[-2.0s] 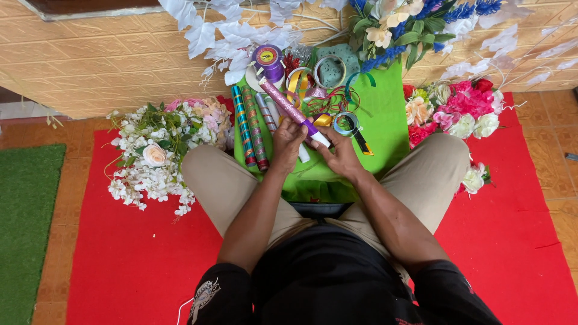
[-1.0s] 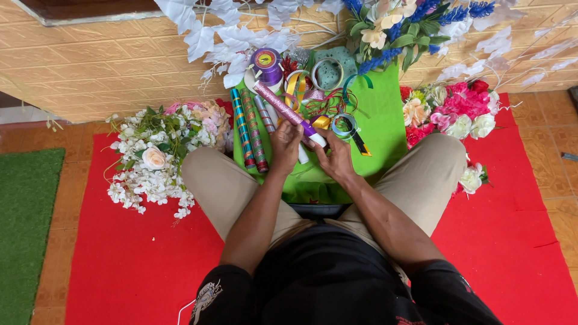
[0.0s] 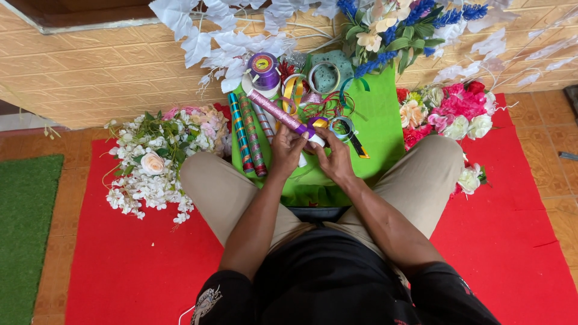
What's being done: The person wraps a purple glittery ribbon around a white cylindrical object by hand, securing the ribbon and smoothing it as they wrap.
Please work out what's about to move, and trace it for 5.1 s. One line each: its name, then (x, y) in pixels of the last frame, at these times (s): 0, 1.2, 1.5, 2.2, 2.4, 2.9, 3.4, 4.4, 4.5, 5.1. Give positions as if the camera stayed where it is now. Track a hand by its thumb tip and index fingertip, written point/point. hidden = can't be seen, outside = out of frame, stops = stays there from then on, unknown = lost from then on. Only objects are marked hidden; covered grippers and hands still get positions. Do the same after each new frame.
tube wrapped in pink and purple ribbon: (286, 118) (282, 125) (282, 125) (280, 123) (283, 123) (283, 124) (282, 124) (265, 126) (266, 127) (283, 122)
left hand: (310, 134)/(298, 117) (313, 141)/(297, 117) (310, 138)/(297, 117) (311, 139)/(299, 120) (313, 141)/(302, 117) (308, 141)/(300, 121) (309, 141)/(301, 122) (292, 125)/(289, 121) (293, 126)/(290, 122) (306, 140)/(301, 133)
right hand: (314, 143)/(315, 126) (314, 143)/(316, 129) (314, 143)/(314, 132) (311, 144)/(312, 133) (311, 145)/(312, 132) (315, 142)/(317, 128) (314, 144)/(315, 130) (308, 147)/(307, 146) (311, 146)/(310, 145) (323, 135)/(325, 135)

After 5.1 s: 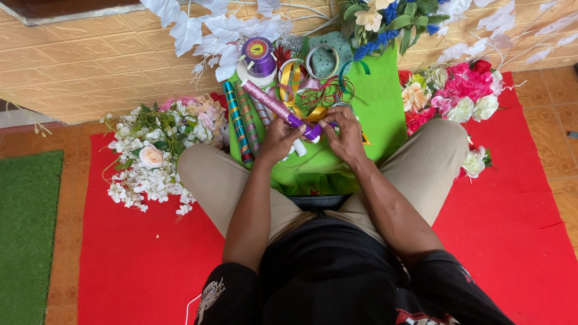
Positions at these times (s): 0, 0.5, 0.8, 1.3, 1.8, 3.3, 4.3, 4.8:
tube wrapped in pink and purple ribbon: (280, 110) (272, 111) (274, 112) (274, 112) (274, 111) (270, 117) (280, 121) (282, 123)
left hand: (304, 128)/(299, 120) (298, 119)/(291, 116) (300, 119)/(294, 115) (302, 117)/(295, 114) (302, 117)/(296, 114) (290, 113)/(290, 113) (304, 116)/(301, 116) (306, 120)/(304, 118)
right hand: (322, 122)/(324, 122) (315, 129)/(314, 122) (307, 135)/(305, 127) (309, 131)/(306, 124) (311, 131)/(312, 119) (309, 133)/(310, 122) (323, 121)/(325, 123) (325, 120)/(330, 115)

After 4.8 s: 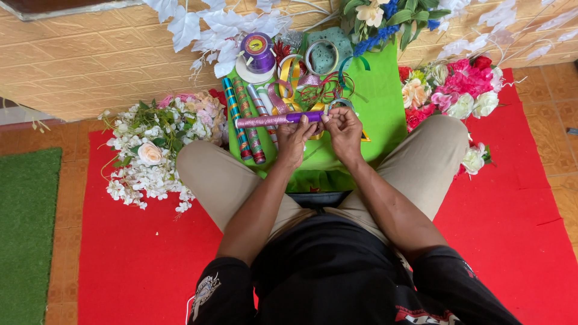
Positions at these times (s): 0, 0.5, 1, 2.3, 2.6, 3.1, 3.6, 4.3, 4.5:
tube wrapped in pink and purple ribbon: (282, 119) (284, 123) (286, 125) (285, 122) (302, 127) (333, 135) (326, 138) (326, 142) (325, 144)
left hand: (306, 116)/(303, 115) (310, 118)/(301, 111) (314, 123)/(306, 114) (307, 117)/(302, 113) (319, 126)/(313, 112) (322, 129)/(330, 114) (297, 112)/(302, 108) (299, 113)/(301, 116) (297, 113)/(299, 115)
right hand: (325, 116)/(330, 111) (329, 114)/(333, 106) (334, 111)/(335, 105) (319, 119)/(318, 114) (334, 109)/(329, 109) (338, 107)/(332, 103) (313, 126)/(313, 108) (313, 126)/(310, 109) (311, 126)/(307, 111)

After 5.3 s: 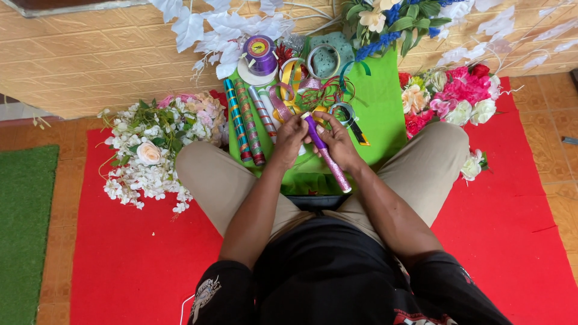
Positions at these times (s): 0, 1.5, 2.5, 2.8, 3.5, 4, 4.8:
tube wrapped in pink and purple ribbon: (326, 153) (324, 132) (272, 129) (273, 122) (253, 118) (261, 118) (258, 122)
sheer green ribbon: hidden hidden hidden (317, 100) (303, 95) (300, 85) (401, 41)
left hand: (310, 123)/(315, 119) (295, 122)/(305, 139) (262, 111)/(272, 113) (263, 108)/(272, 104) (251, 102)/(259, 103) (260, 106)/(264, 104) (256, 107)/(264, 105)
right hand: (318, 129)/(314, 113) (367, 102)/(350, 112) (358, 103)/(342, 106) (378, 100)/(363, 101) (301, 106)/(298, 102) (304, 70)/(297, 65) outside

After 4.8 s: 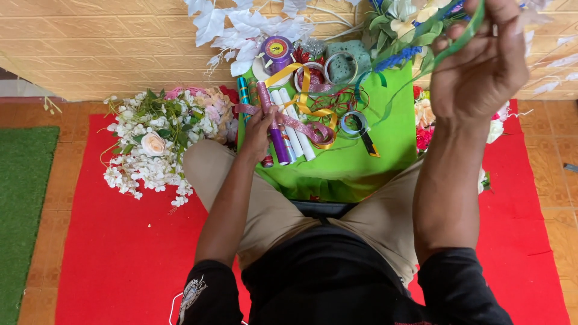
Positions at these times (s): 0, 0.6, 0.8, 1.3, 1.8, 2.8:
tube wrapped in pink and purple ribbon: (273, 123) (268, 125) (269, 126) (280, 128) (278, 130) (288, 138)
sheer green ribbon: (438, 59) (499, 54) (424, 55) (366, 62) (355, 73) (321, 88)
left hand: (272, 109)/(280, 107) (273, 109)/(281, 107) (276, 112)/(281, 114) (271, 108)/(295, 110) (284, 114)/(284, 118) (303, 133)/(302, 132)
right hand: (510, 20)/(489, 0) outside (518, 13)/outside (423, 53)/outside (417, 61)/(398, 15) (370, 70)/(347, 33)

